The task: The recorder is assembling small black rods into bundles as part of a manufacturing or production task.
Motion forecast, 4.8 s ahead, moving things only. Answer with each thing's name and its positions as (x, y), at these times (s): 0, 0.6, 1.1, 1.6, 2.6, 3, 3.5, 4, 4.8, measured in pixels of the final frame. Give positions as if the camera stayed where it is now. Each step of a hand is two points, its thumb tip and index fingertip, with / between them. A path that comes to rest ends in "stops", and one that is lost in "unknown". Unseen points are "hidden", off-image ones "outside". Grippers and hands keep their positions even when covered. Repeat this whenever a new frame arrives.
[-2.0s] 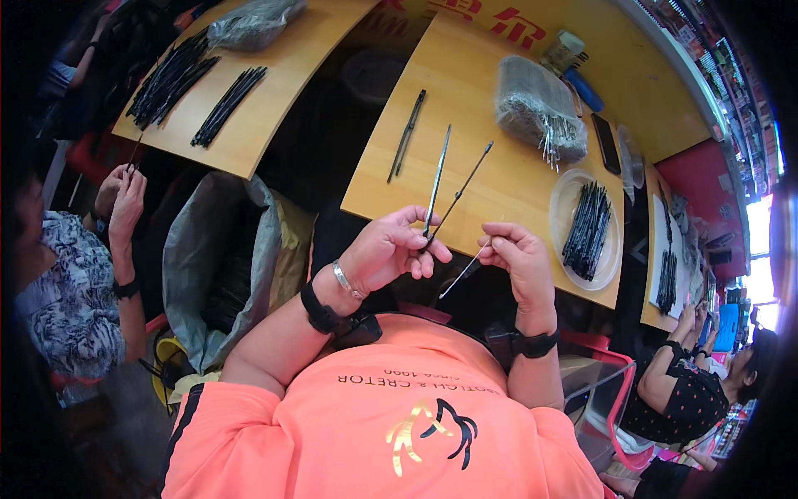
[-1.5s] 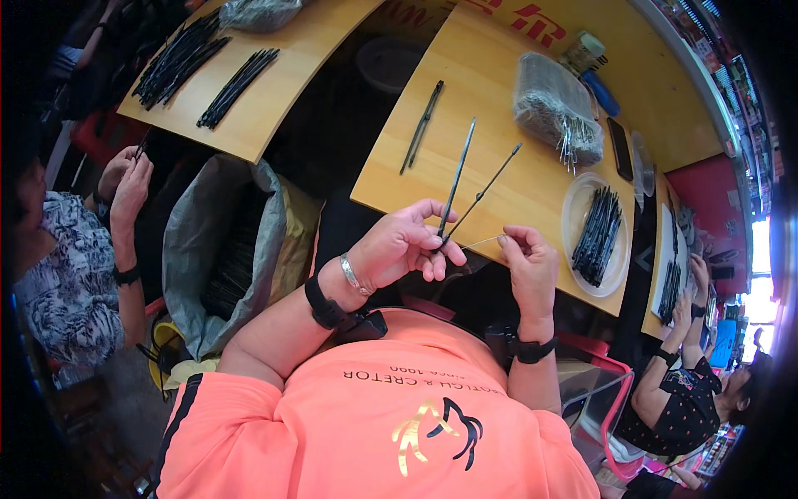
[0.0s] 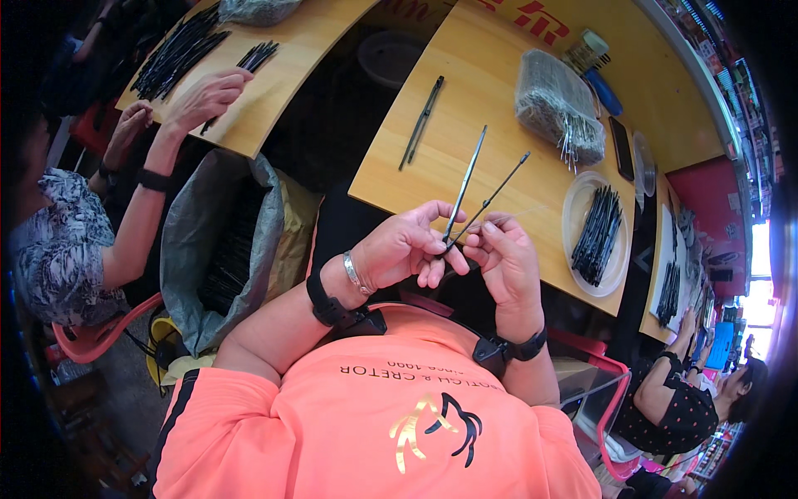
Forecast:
left hand: (441, 238)/(457, 217) (443, 244)/(460, 220) (443, 248)/(464, 226) (444, 250)/(463, 228) (444, 249)/(463, 231) (445, 251)/(463, 236) (444, 244)/(461, 231) (448, 237)/(459, 230) (451, 246)/(453, 240)
right hand: (490, 224)/(489, 217) (483, 229)/(480, 222) (481, 228)/(480, 226) (482, 230)/(477, 227) (480, 231)/(476, 228) (480, 231)/(476, 226) (486, 226)/(484, 222) unknown

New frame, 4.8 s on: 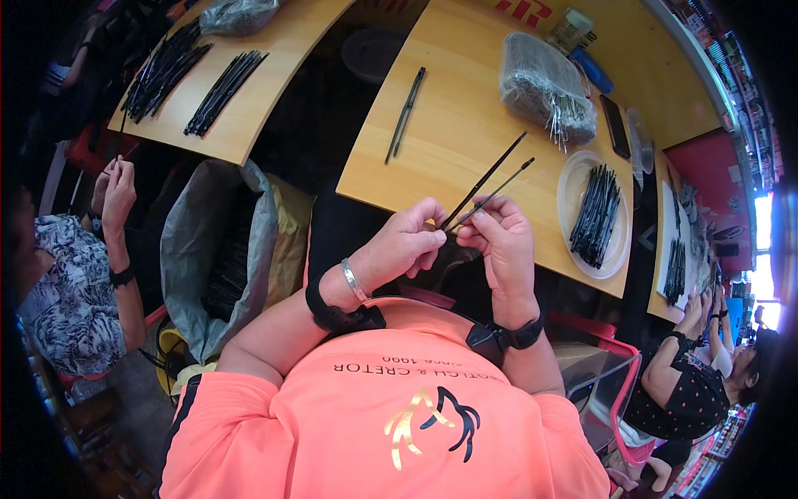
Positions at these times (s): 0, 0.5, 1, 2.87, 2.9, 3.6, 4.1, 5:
black hinged rod: (466, 216) (470, 219) (462, 226) (548, 207) (567, 207) hidden hidden hidden
black hinged rod: (405, 115) (405, 115) (405, 115) (405, 115) (405, 115) (405, 115) (401, 149) (458, 218)
thin silver wire: (479, 211) (496, 200) (493, 205) hidden hidden hidden hidden hidden
left hand: (442, 238)/(444, 231) (441, 239)/(441, 236) (441, 228)/(439, 231) (449, 259)/(450, 266) (446, 258)/(447, 265) (410, 198)/(415, 206) (367, 167)/(377, 171) (434, 225)/(446, 215)
right hand: (480, 209)/(478, 200) (481, 210)/(475, 204) (468, 222)/(462, 216) (550, 202)/(542, 194) (572, 199)/(564, 191) (478, 171)/(481, 155) (411, 198)/(405, 178) (521, 167)/(515, 167)

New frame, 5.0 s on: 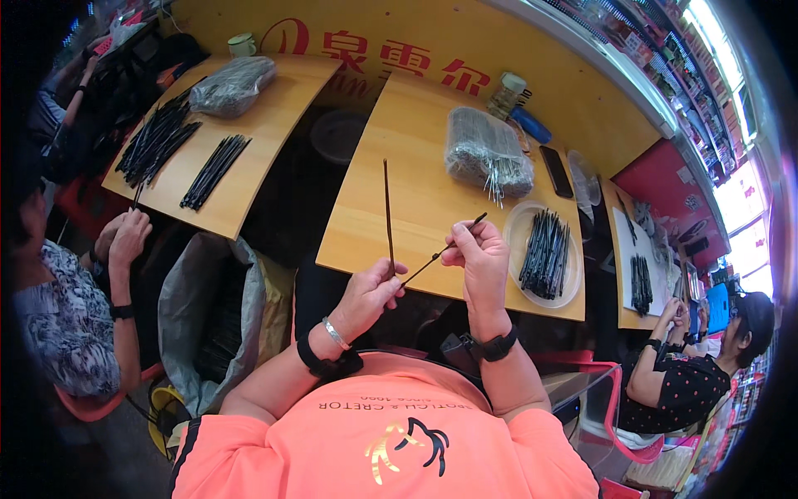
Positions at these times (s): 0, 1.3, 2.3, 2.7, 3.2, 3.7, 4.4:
black hinged rod: (414, 274) hidden (397, 262) (395, 260) (393, 258) (397, 260) (402, 262)
thin silver wire: hidden (489, 218) (446, 246) (432, 247) (432, 247) (422, 270) (446, 331)
thin silver wire: hidden (490, 209) (446, 231) (424, 229) stops
right hand: (460, 226)/(457, 227) (489, 242)/(490, 230) (444, 279)/(441, 275) (444, 263)/(447, 255) (433, 261)/(442, 247) (425, 297)/(423, 283) (442, 303)/(439, 288)

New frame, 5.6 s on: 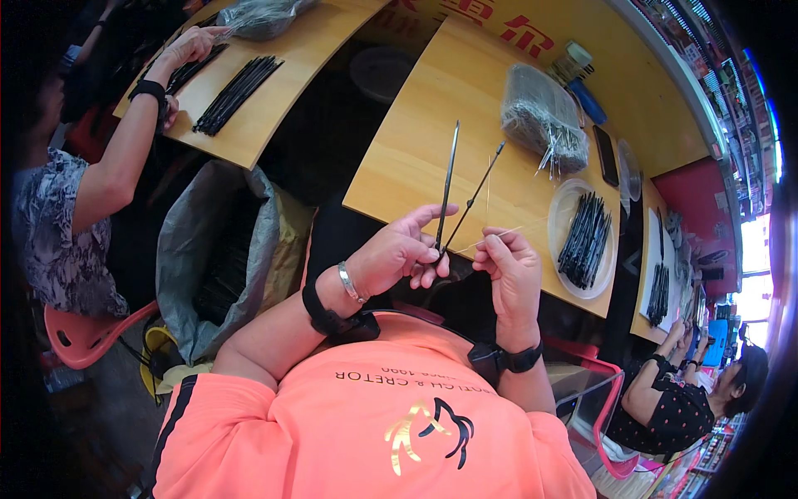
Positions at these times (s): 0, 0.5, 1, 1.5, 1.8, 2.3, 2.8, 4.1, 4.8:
black hinged rod: (454, 232) (466, 240) (467, 245) (468, 251) (469, 253) (470, 247) (469, 251) (474, 262) (457, 270)
thin silver wire: (487, 240) (503, 233) (495, 238) (496, 235) (496, 238) (498, 244) (497, 237) (491, 252) (497, 256)
left hand: (433, 254)/(451, 211) (444, 264)/(464, 224) (443, 266)/(465, 226) (445, 269)/(467, 231) (446, 269)/(464, 241) (447, 268)/(451, 252) (446, 270)/(458, 246) (446, 270)/(447, 263) (448, 265)/(447, 273)
right hand: (493, 238)/(488, 231) (487, 241)/(487, 233) (485, 244)/(482, 237) (479, 246)/(477, 241) (481, 245)/(480, 241) (503, 240)/(504, 235) (480, 247)/(478, 242) (477, 249)/(478, 239) (478, 265)/(470, 259)

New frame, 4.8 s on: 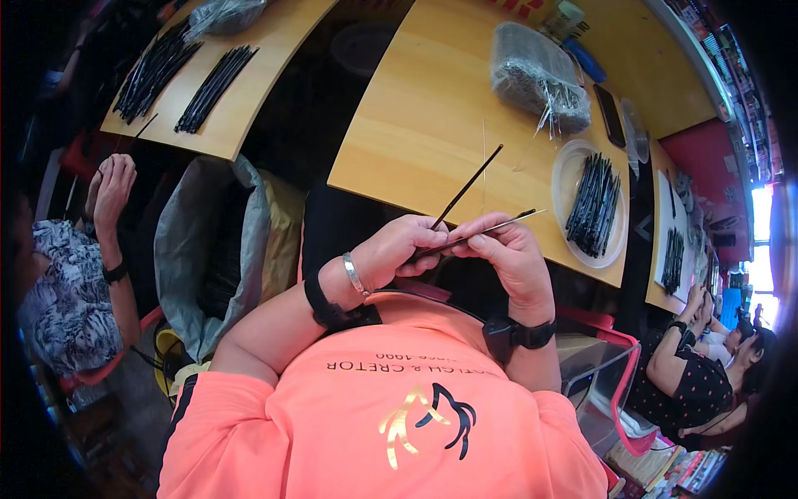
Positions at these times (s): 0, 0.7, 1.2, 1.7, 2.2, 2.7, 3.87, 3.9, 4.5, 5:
bundle of black rods: (594, 205) (594, 205) (594, 205) (594, 205) (594, 205) (594, 205) (584, 201) (580, 198) (592, 183) (582, 185)
left hand: (445, 239)/(445, 248) (444, 236)/(441, 246) (448, 235)/(448, 242) (446, 232)/(441, 246) (435, 232)/(429, 245) (439, 232)/(437, 242) (455, 223)/(456, 235) (458, 222)/(459, 234) (549, 184)/(549, 190) (573, 156)/(566, 168)
right hand: (476, 237)/(467, 231) (471, 226)/(470, 220) (472, 225)/(472, 219) (467, 231)/(469, 227) (467, 224)/(465, 222) (475, 220)/(471, 220) (586, 183)/(602, 196) (579, 179)/(600, 195) (585, 187)/(596, 184) (573, 188)/(579, 187)

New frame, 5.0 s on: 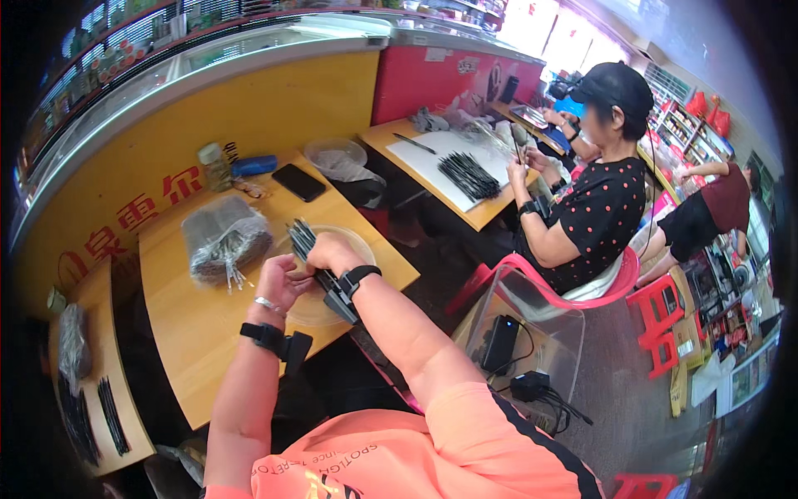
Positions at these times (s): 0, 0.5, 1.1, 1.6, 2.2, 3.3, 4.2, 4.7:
bundle of black rods: (317, 258) (310, 262) (311, 264) (310, 264) (183, 330) (179, 369) (175, 380) (208, 450)
left hand: (288, 255)/(296, 265) (303, 257)/(303, 265) (302, 249)/(295, 245) (294, 243)/(303, 248) (177, 323)/(168, 291) (192, 380)/(177, 357) (190, 397)/(169, 379) (216, 457)/(204, 435)
right hand: (312, 271)/(320, 260) (302, 273)/(308, 264) (299, 267)/(298, 268) (291, 264)/(290, 263) (182, 344)/(174, 306) (193, 393)/(183, 366) (195, 417)/(182, 399) (228, 454)/(214, 449)

